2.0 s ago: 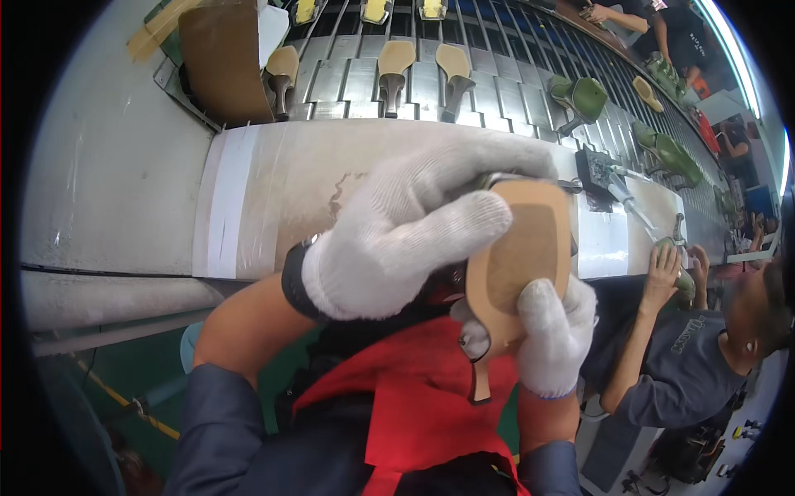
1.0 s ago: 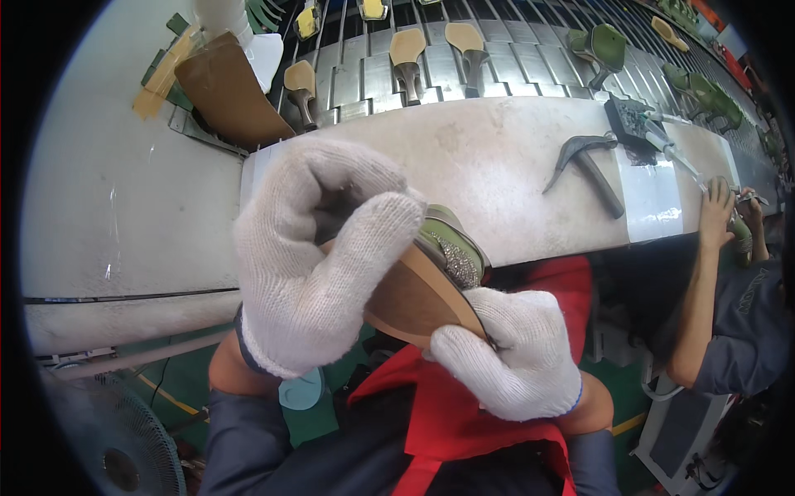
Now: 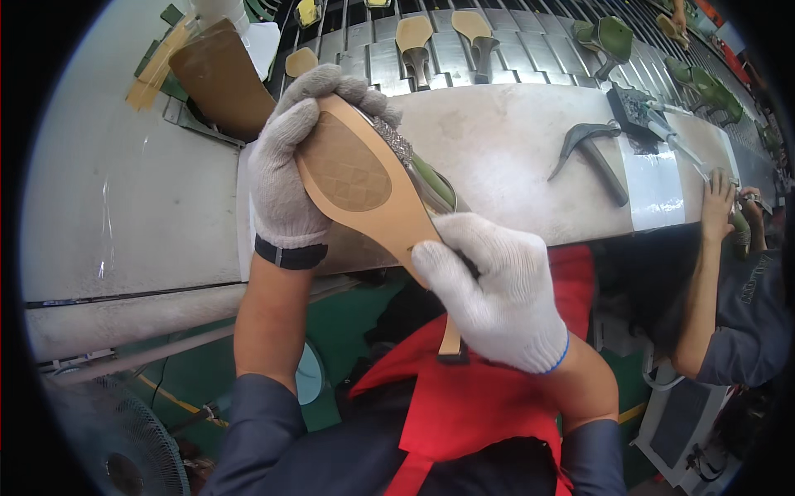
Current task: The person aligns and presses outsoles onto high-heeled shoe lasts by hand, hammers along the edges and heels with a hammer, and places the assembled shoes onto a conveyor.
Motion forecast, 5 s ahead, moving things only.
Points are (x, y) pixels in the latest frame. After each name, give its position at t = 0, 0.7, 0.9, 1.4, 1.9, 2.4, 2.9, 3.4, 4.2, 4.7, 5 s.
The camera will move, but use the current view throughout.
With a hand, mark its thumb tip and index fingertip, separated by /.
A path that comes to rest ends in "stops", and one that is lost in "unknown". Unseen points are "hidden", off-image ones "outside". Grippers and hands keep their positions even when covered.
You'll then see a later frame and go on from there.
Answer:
green and silver high-heeled shoe with tan sole: (385, 198) (537, 227) (504, 216) (441, 234) (420, 234) (421, 227) (438, 213) (456, 208) (472, 206) (470, 211) (475, 215)
left hand: (304, 110)/(332, 73) (420, 95)/(484, 111) (376, 139)/(435, 147) (374, 134)/(464, 157) (346, 146)/(455, 160) (328, 149)/(457, 156) (424, 96)/(443, 111) (427, 84)/(449, 89) (467, 93)/(486, 99) (476, 115)/(489, 93) (477, 98)/(490, 102)
right hand: (423, 244)/(423, 234) (604, 186)/(574, 126) (585, 235)/(562, 204) (468, 235)/(452, 178) (477, 296)/(443, 255) (465, 263)/(435, 212) (451, 161)/(435, 135) (448, 135)/(452, 110) (466, 162)/(473, 141) (464, 182)/(460, 151) (460, 191)/(462, 159)

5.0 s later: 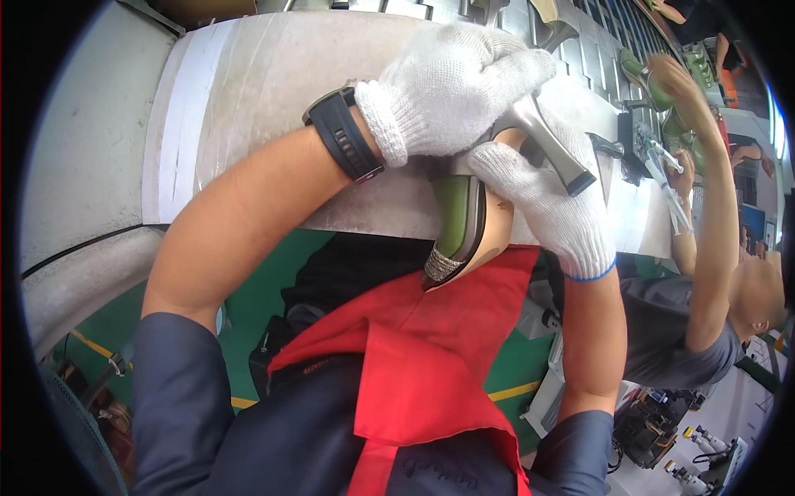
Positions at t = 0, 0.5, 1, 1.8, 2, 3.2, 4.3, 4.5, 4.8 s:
green and silver high-heeled shoe with tan sole: (476, 198) (456, 159) (482, 197) (491, 180) (500, 187) (493, 183) (479, 171) (473, 170) (481, 177)
cobbler's hammer: (593, 164) (593, 164) (593, 164) (593, 164) (593, 164) (593, 164) (593, 230) (584, 228) (583, 232)
left hand: (535, 72)/(535, 80) (422, 202)/(413, 102) (435, 279)/(441, 191) (492, 162)/(499, 119) (507, 179)/(503, 117) (480, 269)/(505, 103) (464, 202)/(537, 115) (454, 210)/(533, 117) (474, 214)/(547, 123)
right hand: (469, 165)/(481, 129) (521, 196)/(553, 152) (469, 225)/(462, 198) (450, 253)/(452, 202) (437, 256)/(441, 203) (466, 221)/(462, 187) (585, 210)/(576, 181) (590, 223)/(571, 186) (558, 227)/(569, 188)

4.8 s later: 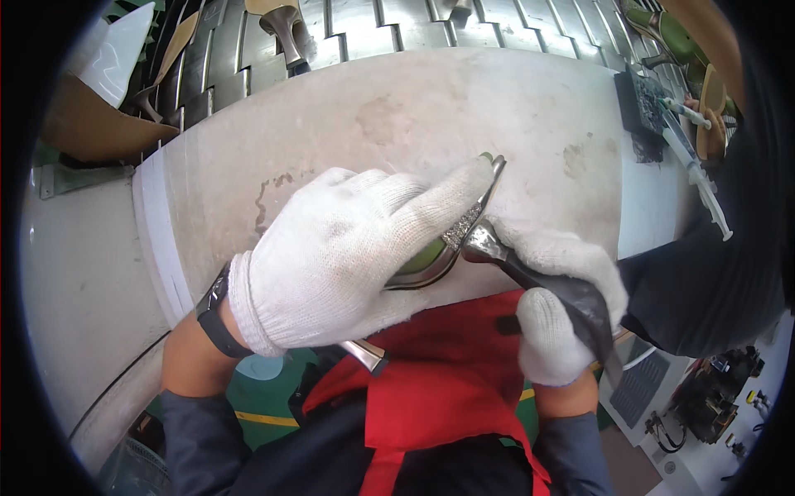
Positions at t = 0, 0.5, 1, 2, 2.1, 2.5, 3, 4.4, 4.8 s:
green and silver high-heeled shoe with tan sole: (416, 254) (426, 255) (429, 259) (369, 261) (374, 255) (382, 252) (366, 248) (381, 250) (389, 238)
cobbler's hammer: (556, 291) (570, 247) (559, 275) (428, 395) (414, 390) (394, 388) (429, 380) (396, 398) (565, 306)
left hand: (429, 284)/(484, 159) (406, 291)/(454, 172) (423, 278)/(455, 169) (364, 263)/(385, 185) (364, 253)/(385, 181) (372, 257)/(389, 185) (371, 272)/(362, 173) (374, 281)/(356, 170) (417, 252)/(379, 124)
right hand: (519, 294)/(530, 240) (531, 252)/(536, 205) (518, 268)/(516, 218) (406, 347)/(417, 327) (401, 341)/(406, 323) (373, 355)/(367, 327) (402, 325)/(399, 306) (391, 335)/(372, 319) (520, 273)/(536, 210)

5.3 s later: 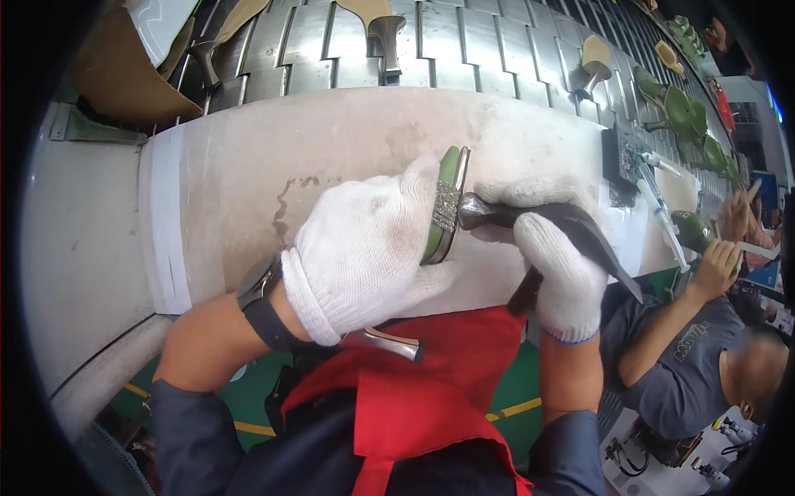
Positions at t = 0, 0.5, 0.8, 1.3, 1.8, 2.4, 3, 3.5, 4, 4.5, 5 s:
green and silver high-heeled shoe with tan sole: (429, 236) (418, 245) (410, 310) (411, 329) (353, 278) (357, 269) (352, 255) (348, 256) (349, 260) (353, 244) (350, 243)
cobbler's hammer: (553, 226) (539, 149) (547, 195) (577, 495) (483, 357) (493, 387) (497, 359) (479, 401) (526, 415) (483, 382) (495, 293)
left hand: (436, 248)/(440, 154) (429, 254)/(423, 149) (463, 329)/(535, 161) (495, 352)/(566, 305) (397, 311)/(394, 285) (387, 300)/(393, 278) (386, 294)/(396, 283) (385, 300)/(391, 276) (386, 293)/(395, 282) (388, 299)/(392, 285) (387, 302)/(380, 315)
right hand: (518, 223)/(505, 199) (506, 128)/(485, 121) (536, 163)/(520, 149) outside/(577, 437) (465, 343)/(455, 317) (458, 387)/(469, 352) (440, 380)/(466, 327) (431, 400)/(436, 372) (513, 437)/(532, 362) (433, 384)/(460, 344) (448, 317)/(459, 276)

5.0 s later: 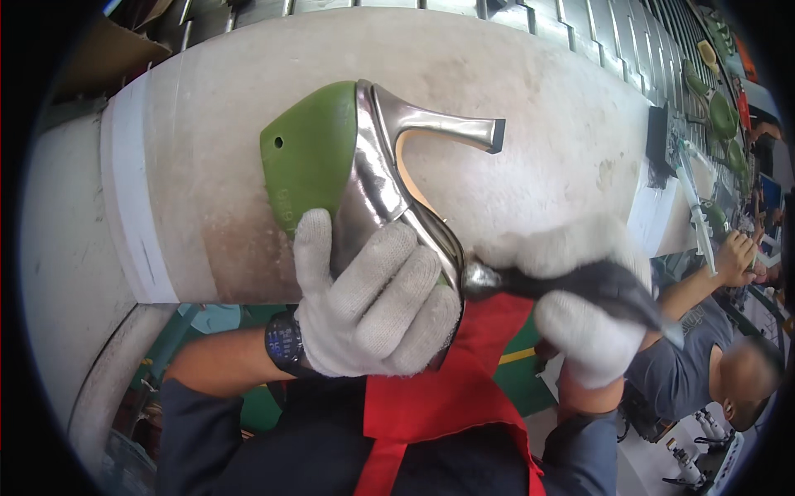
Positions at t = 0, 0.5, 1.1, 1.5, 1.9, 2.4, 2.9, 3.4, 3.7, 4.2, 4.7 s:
green and silver high-heeled shoe with tan sole: (379, 198) (392, 208) (396, 218) (389, 213) (388, 214) (404, 214) (388, 210) (393, 221) (392, 223) (397, 233) (436, 209)
cobbler's hammer: (578, 285) (599, 176) (545, 133) (547, 161) (527, 103) (577, 294) (585, 296) (592, 240) (545, 172) (533, 162) (610, 171)
left hand: (426, 271)/(417, 286) (372, 267)/(401, 184) (383, 270)/(401, 102) (379, 268)/(399, 96) (378, 265)/(406, 103) (377, 266)/(477, 202) (392, 253)/(460, 214) (374, 276)/(436, 140) (377, 279)/(408, 106) (389, 285)/(416, 113) (430, 261)/(498, 191)
right hand: (528, 311)/(530, 254) (690, 138)/(598, 92) (558, 36)/(503, 55) (587, 96)/(537, 97) (555, 10)/(493, 31) (637, 245)/(585, 216) (645, 289)/(617, 245) (669, 201)/(587, 163) (589, 98)/(522, 110) (531, 74)/(487, 109) (586, 214)/(612, 166)

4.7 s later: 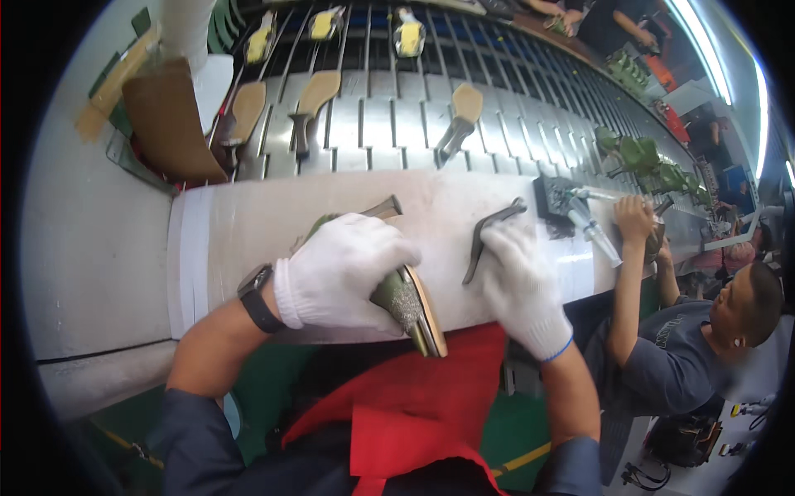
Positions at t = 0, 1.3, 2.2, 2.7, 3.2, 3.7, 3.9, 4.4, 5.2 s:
green and silver high-heeled shoe with tan sole: (388, 279) (526, 121) stops
green shoe last with silver upper and yellow bottom: (407, 33) (407, 33) (400, 48) (273, 259) (211, 299) (194, 250) (243, 316) (278, 400) (275, 407)
tan outsole with metallic heel: (461, 118) (476, 149) (462, 150) (414, 224) (408, 216) (416, 367) (437, 377) (372, 387) (363, 395)
left hand: (387, 308)/(410, 254) (446, 127)/(465, 105) (394, 76)/(366, 49) (257, 320)/(216, 265) (207, 275)/(188, 222) (163, 190)/(192, 130) (217, 223)/(255, 154) (326, 463)/(365, 282) (335, 467)/(360, 319)
right hand: (490, 268)/(489, 229) (452, 166)/(465, 149) (446, 157)/(444, 165) (422, 231)/(413, 222) (392, 229)/(394, 253) (445, 391)/(417, 373) (417, 399)/(400, 383) (358, 414)/(340, 402) (351, 425)/(333, 417)

